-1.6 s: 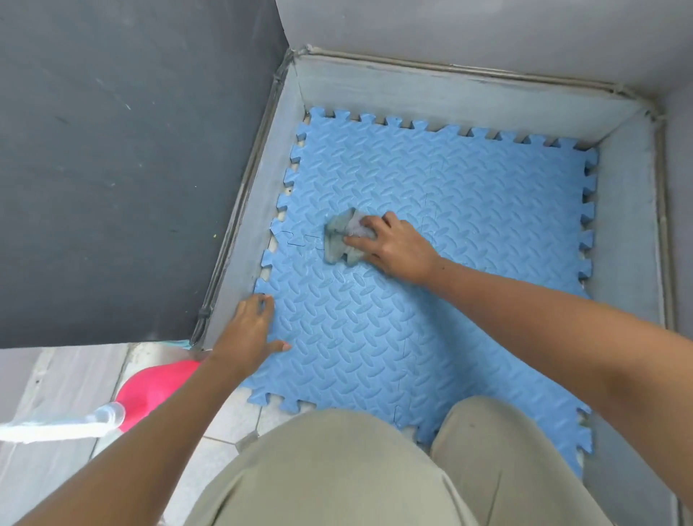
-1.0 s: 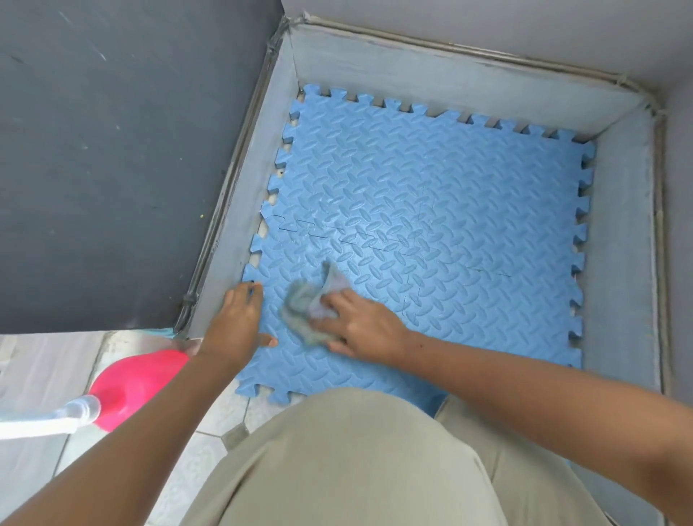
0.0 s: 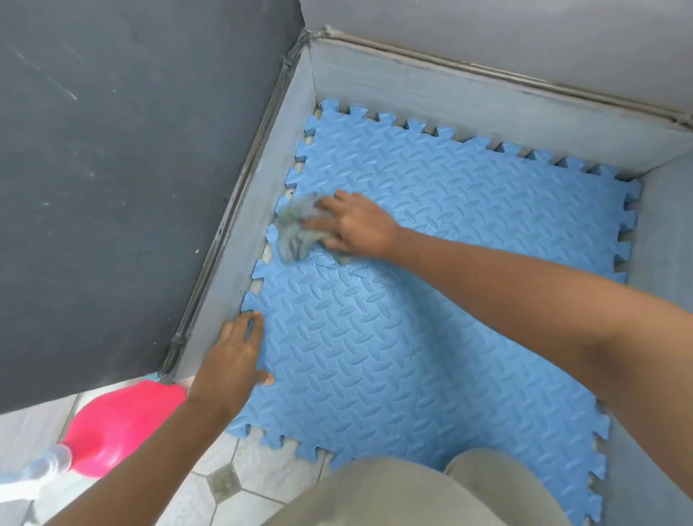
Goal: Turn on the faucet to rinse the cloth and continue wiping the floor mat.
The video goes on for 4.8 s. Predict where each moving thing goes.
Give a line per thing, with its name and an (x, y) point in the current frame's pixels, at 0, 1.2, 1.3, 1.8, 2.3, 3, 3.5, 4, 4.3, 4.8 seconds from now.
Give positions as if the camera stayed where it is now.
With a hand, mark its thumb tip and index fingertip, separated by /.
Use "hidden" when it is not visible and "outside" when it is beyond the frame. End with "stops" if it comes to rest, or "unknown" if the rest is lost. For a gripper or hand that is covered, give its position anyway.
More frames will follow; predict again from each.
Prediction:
grey cloth: (300, 228) (456, 188) (427, 220) (523, 290) (368, 368) (370, 318) (580, 180) (468, 346) (514, 328) (562, 369)
left hand: (276, 377)/(258, 313) (277, 379)/(259, 314) (276, 379)/(260, 314) (335, 332)/(311, 260) (343, 332)/(319, 247) (340, 331)/(317, 247) (340, 331)/(317, 248) (342, 332)/(321, 256) (320, 378)/(312, 287) (292, 401)/(291, 308)
right hand: (324, 238)/(307, 218) (454, 211)/(459, 190) (420, 249)/(429, 217) (529, 315)/(524, 288) (392, 392)/(375, 375) (386, 343)/(373, 323) (573, 207)/(578, 191) (478, 373)/(470, 351) (503, 355)/(505, 329) (549, 406)/(560, 378)

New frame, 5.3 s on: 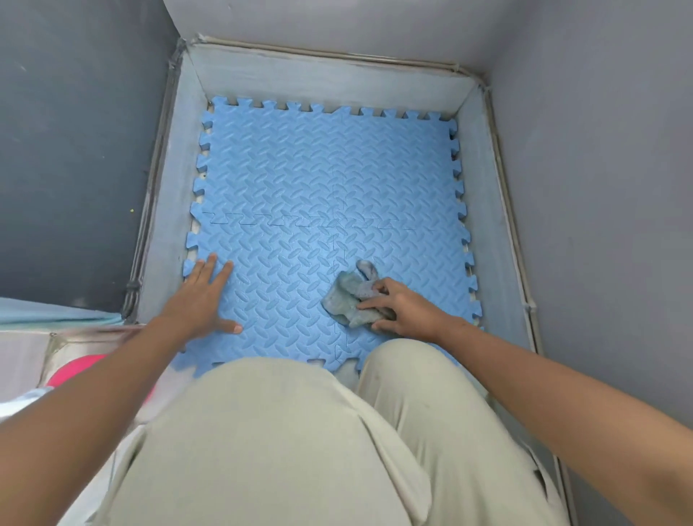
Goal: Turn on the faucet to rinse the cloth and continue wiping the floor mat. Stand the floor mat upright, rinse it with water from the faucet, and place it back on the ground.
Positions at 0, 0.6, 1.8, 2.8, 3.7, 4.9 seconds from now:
blue foam floor mat: (331, 228) (331, 228) (331, 228) (339, 227) (300, 223) (102, 197)
grey cloth: (352, 296) (325, 244) (61, 524) (32, 517) stops
left hand: (244, 330)/(227, 259) (243, 330)/(227, 259) (76, 499)/(61, 494) (212, 339)/(184, 347) (13, 292)/outside unknown
right hand: (375, 328)/(361, 307) (331, 268)/(327, 254) (238, 351)/(220, 347) (283, 325)/(294, 282) (198, 307)/(224, 238) unknown

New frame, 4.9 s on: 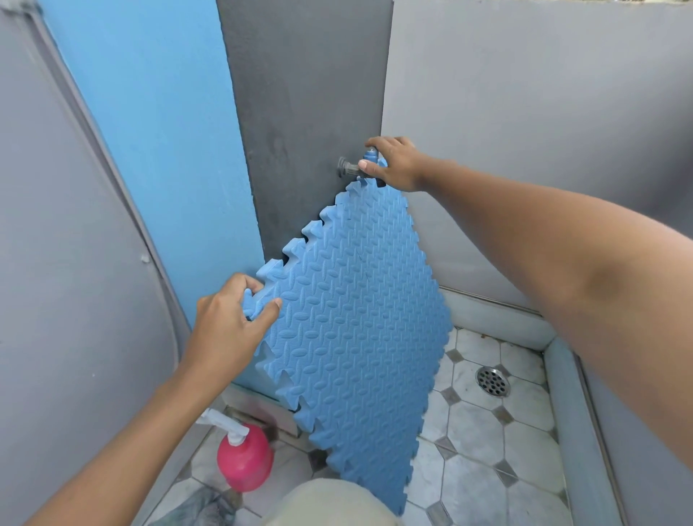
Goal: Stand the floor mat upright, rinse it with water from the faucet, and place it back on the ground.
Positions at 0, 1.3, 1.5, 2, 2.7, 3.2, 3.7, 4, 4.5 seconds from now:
blue foam floor mat: (363, 331) (369, 328) (371, 327) (369, 325) (367, 316) (360, 318) (365, 320) stops
left hand: (280, 297)/(264, 297) (346, 278)/(323, 247) (344, 276)/(320, 245) (346, 275)/(319, 246) (339, 256)/(316, 238) stops
right hand: (361, 165)/(372, 148) (359, 162)/(378, 160) (359, 161)/(379, 160) (360, 160)/(376, 159) (337, 333)/(343, 301) (360, 294)/(367, 275) (396, 281)/(408, 283) (367, 262)/(378, 251) (384, 386)/(392, 362)

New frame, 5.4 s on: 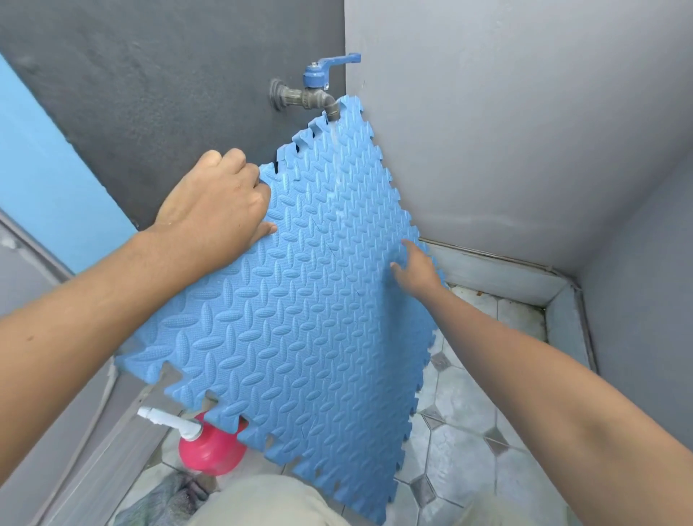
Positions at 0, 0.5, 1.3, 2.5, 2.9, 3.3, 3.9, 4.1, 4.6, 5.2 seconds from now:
blue foam floor mat: (319, 309) (330, 303) (329, 307) (384, 298) (428, 274) (442, 298) (447, 379) (397, 421) outside hidden
left hand: (280, 225)/(246, 200) (280, 222)/(250, 202) (282, 220)/(251, 205) (340, 267)/(328, 234) (427, 252)/(409, 231) (501, 163)/(438, 198) (459, 245)/(437, 246) (378, 306)/(366, 288) unknown
right hand: (390, 259)/(403, 243) (314, 43)/(342, 80) (352, 124)/(337, 133) (390, 311)/(387, 318) (411, 364)/(466, 328) outside/(548, 388) outside outside (52, 470)/outside unknown

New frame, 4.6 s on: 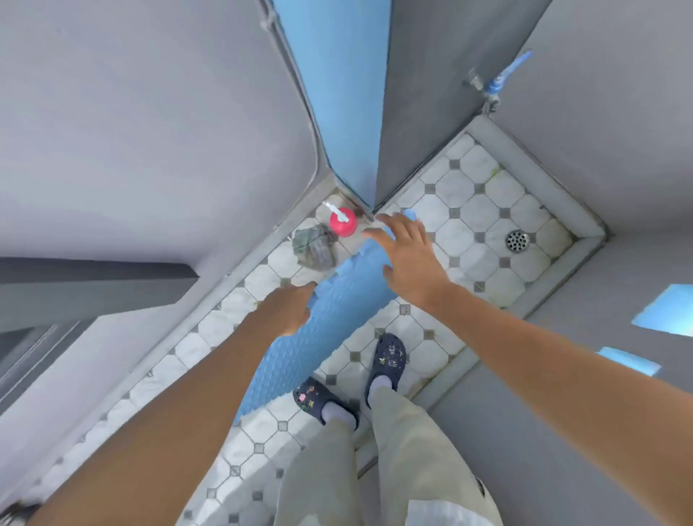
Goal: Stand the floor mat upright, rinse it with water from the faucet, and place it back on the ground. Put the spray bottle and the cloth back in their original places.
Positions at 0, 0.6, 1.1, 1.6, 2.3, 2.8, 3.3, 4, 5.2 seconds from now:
blue foam floor mat: (330, 314) (255, 353) (156, 398) (181, 451) (211, 470) (193, 460) stops
left hand: (306, 305)/(311, 288) (161, 385)/(152, 362) (186, 507)/(214, 498) outside (231, 495)/(230, 494) (232, 485)/(234, 481) (200, 409)/(197, 404) (296, 279)/(289, 279) (307, 250)/(306, 256)
right hand: (393, 266)/(368, 230) (220, 329)/(224, 320) (60, 448)/(76, 432) (104, 476)/(104, 482) (199, 437)/(193, 429) (205, 432)/(201, 415) (228, 358)/(231, 349) (327, 243)/(336, 232) (337, 228)/(337, 222)

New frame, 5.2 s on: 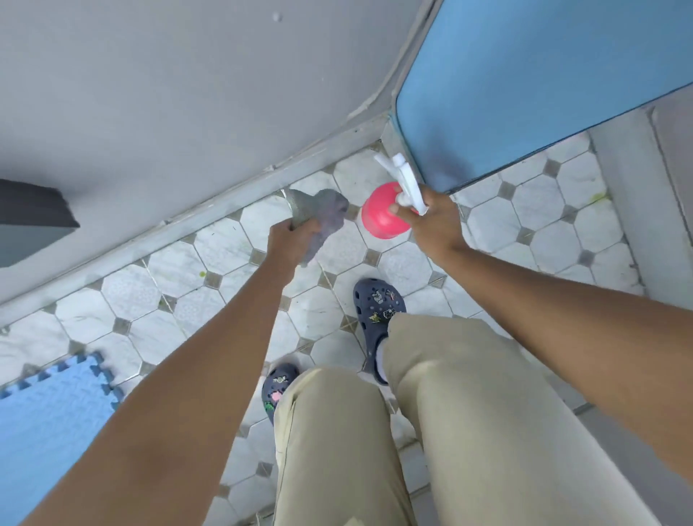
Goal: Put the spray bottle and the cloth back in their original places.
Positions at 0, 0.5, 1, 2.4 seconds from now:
grey cloth: (319, 217) outside hidden hidden
pink spray bottle: (388, 208) outside hidden hidden

